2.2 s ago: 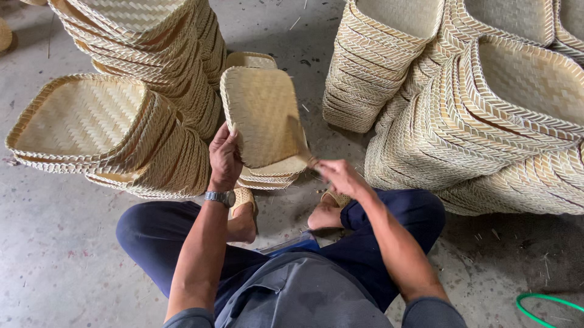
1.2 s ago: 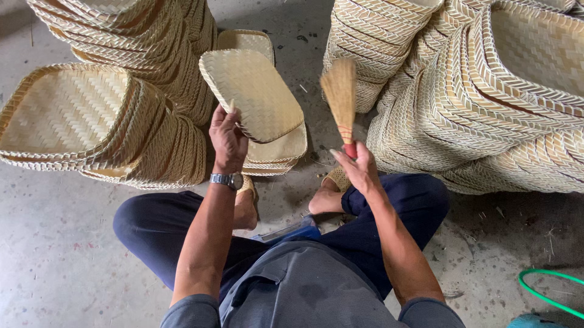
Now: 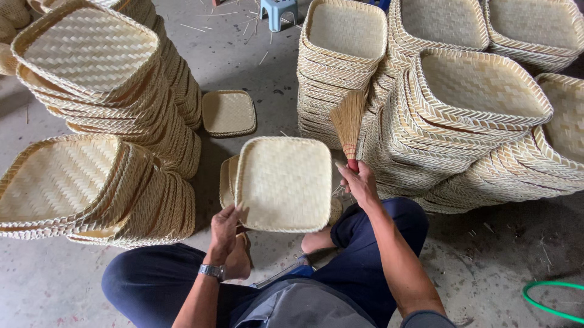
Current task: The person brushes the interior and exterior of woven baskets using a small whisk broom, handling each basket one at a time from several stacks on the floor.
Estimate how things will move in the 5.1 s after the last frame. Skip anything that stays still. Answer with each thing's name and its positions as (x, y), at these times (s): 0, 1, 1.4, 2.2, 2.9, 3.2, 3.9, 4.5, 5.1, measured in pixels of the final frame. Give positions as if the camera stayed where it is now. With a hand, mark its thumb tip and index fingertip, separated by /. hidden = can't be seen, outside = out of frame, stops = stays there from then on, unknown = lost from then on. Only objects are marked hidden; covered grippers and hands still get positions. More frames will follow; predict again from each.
small straw whisk broom with red handle: (349, 132) (288, 178) (288, 182) (293, 185) (302, 185) (306, 152) (324, 153) (304, 154) (230, 176)
shallow square woven basket: (284, 184) (337, 23) (346, 20) (344, 33) stops
shallow square woven basket: (258, 180) (258, 180) (258, 180) (258, 180) (252, 188) (255, 179) (277, 189) (256, 186) (227, 168)
left hand: (241, 208)/(245, 203) (281, 18)/(279, 27) (294, 21)/(291, 30) (284, 48)/(278, 44) (252, 231)/(251, 221) (254, 209)/(257, 204) (230, 196)/(221, 189) (218, 183)/(220, 177) (201, 173)/(199, 164)
right hand: (339, 166)/(345, 170) (309, 204)/(315, 195) (308, 205)/(315, 197) (315, 207)/(317, 202) (321, 203)/(323, 202) (310, 182)/(324, 182) (315, 188)/(325, 186) (307, 184)/(318, 175) (257, 192)/(253, 182)

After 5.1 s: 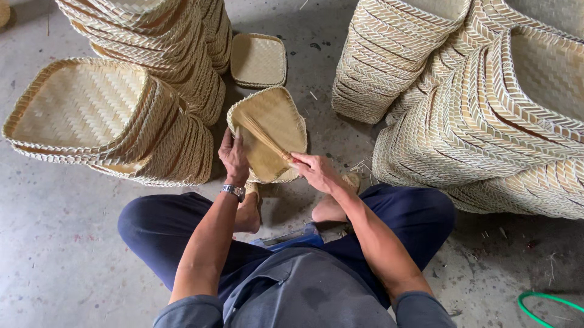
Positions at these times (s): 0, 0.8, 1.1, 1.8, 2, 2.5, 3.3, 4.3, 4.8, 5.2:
small straw whisk broom with red handle: (269, 141) (320, 111) (325, 122) (297, 131) (325, 108) (320, 114) (305, 92) (374, 95) (287, 139) (426, 54)
shallow square woven basket: (268, 133) (275, 160) (285, 170) (279, 141) (281, 133) (271, 126) (261, 103) (310, 116) (296, 103) (278, 104)
left hand: (239, 133)/(236, 123) (244, 134)/(247, 129) (251, 135)/(252, 124) (266, 142)/(268, 135) (260, 132)/(262, 121) (247, 127)/(248, 117) (258, 127)/(255, 118) (259, 151)/(269, 150) (255, 127)/(259, 124) (250, 132)/(257, 110)
right hand: (295, 163)/(291, 152) (326, 149)/(337, 144) (324, 163)/(327, 161) (304, 166)/(311, 162) (336, 148)/(343, 131) (328, 142)/(331, 133) (319, 141)/(307, 136) (352, 138)/(357, 143) (320, 152)/(313, 148) (405, 102)/(425, 88)

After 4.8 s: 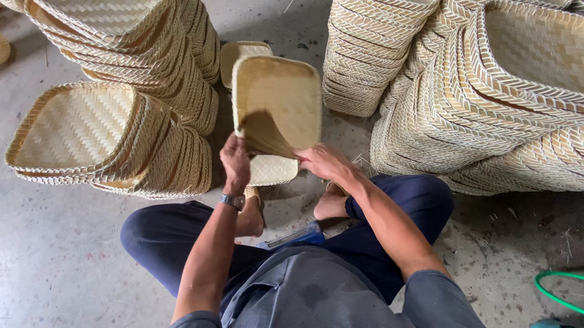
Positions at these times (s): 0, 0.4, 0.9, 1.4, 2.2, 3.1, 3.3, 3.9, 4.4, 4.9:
small straw whisk broom with red handle: (274, 141) (389, 44) (346, 137) (322, 163) (317, 162) (322, 163) (327, 163) (325, 159) (331, 114) (349, 102)
shallow square woven basket: (277, 106) (256, 108) (261, 138) outside outside outside stops
shallow square woven basket: (270, 166) (270, 166) (270, 166) (270, 166) (270, 166) (270, 166) (270, 166) (265, 166) (310, 151) (294, 154)
left hand: (241, 133)/(245, 129) (233, 139)/(238, 116) (227, 136)/(226, 137) (283, 4)/(285, 2) outside (317, 22)/(310, 18) (289, 133)/(281, 125) (270, 199)/(274, 195) (305, 195)/(312, 188) (241, 148)/(242, 143)
right hand: (308, 151)/(301, 148) (376, 93)/(393, 77) (362, 157)/(362, 157) (340, 176)/(339, 176) (333, 178)/(334, 175) (338, 179)/(339, 175) (345, 179)/(344, 176) (341, 172)/(341, 169) (328, 157)/(342, 155) (337, 151)/(346, 146)

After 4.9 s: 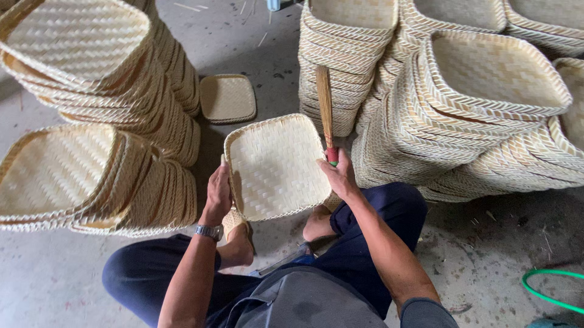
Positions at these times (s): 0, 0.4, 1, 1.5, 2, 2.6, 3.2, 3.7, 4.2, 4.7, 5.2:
small straw whisk broom with red handle: (326, 114) (247, 139) (239, 184) (311, 87) (276, 129) (294, 124) (286, 126) (300, 111) (350, 102) (280, 119) (320, 175)
shallow square woven basket: (277, 167) (259, 159) (223, 143) (251, 159) (254, 160) (251, 149) (229, 136) (227, 136) (268, 139) (264, 149) (225, 103)
left hand: (227, 167)/(228, 162) (222, 157)/(227, 148) (198, 154)/(197, 139) (203, 160)/(210, 149) (248, 140)/(254, 138) (233, 160)/(239, 160) (207, 153)/(212, 148) (237, 163)/(237, 161) (255, 188)/(234, 170) (234, 175)/(241, 175) (181, 133)/(188, 132)
right hand: (319, 161)/(328, 155) (274, 173)/(274, 161) (269, 192)/(264, 186) (306, 137)/(313, 132) (277, 174)/(290, 162) (314, 145)/(312, 136) (312, 154)/(309, 144) (302, 161)/(293, 152) (314, 147)/(325, 146) (291, 157)/(293, 140) (345, 189)/(341, 184)

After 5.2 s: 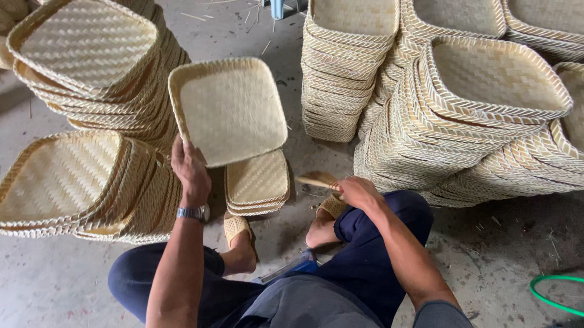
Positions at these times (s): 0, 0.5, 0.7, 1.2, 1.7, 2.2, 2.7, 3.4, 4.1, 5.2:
small straw whisk broom with red handle: (321, 181) (294, 186) (284, 184) (286, 181) (303, 175) (302, 175) (298, 177) (316, 117) (250, 140) (303, 108)
shallow square woven basket: (228, 111) outside outside (351, 1) (354, 9) stops
shallow square woven basket: (257, 178) (257, 178) (257, 178) (257, 178) (257, 178) (257, 178) (254, 182) (274, 162) (254, 167) (250, 170)
left hand: (185, 140)/(192, 139) (262, 0)/(270, 3) outside (299, 2)/(300, 7) (268, 80)/(269, 66) (262, 227)/(261, 207) (259, 222)/(257, 213) (277, 203)/(276, 186) (210, 169)/(217, 159) (198, 166)/(209, 162)
right hand: (347, 195)/(343, 190) (319, 198)/(315, 196) (310, 197)/(307, 192) (314, 194)/(311, 194) (322, 191)/(319, 188) (324, 192)/(321, 188) (320, 189)/(317, 187) (312, 159)/(322, 155) (271, 176)/(272, 164) (299, 159)/(306, 150)

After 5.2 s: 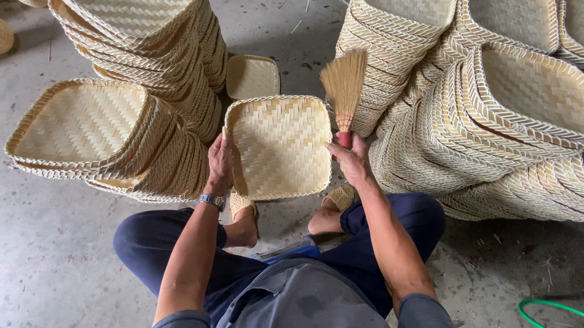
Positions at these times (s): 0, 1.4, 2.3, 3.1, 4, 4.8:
small straw whisk broom with red handle: (345, 96) (269, 148) (353, 88) (371, 90) (326, 148) (312, 152)
shallow square woven basket: (278, 148) (277, 137) (262, 135) (303, 122) outside (394, 1)
left hand: (227, 134)/(238, 132) (260, 142)/(260, 139) (248, 137)/(250, 131) (249, 154)/(233, 140) outside outside
right hand: (330, 145)/(338, 138) (310, 180)/(297, 168) (335, 149)/(332, 134) (352, 136)/(358, 138) (334, 179)/(347, 179) (330, 182)/(340, 179)

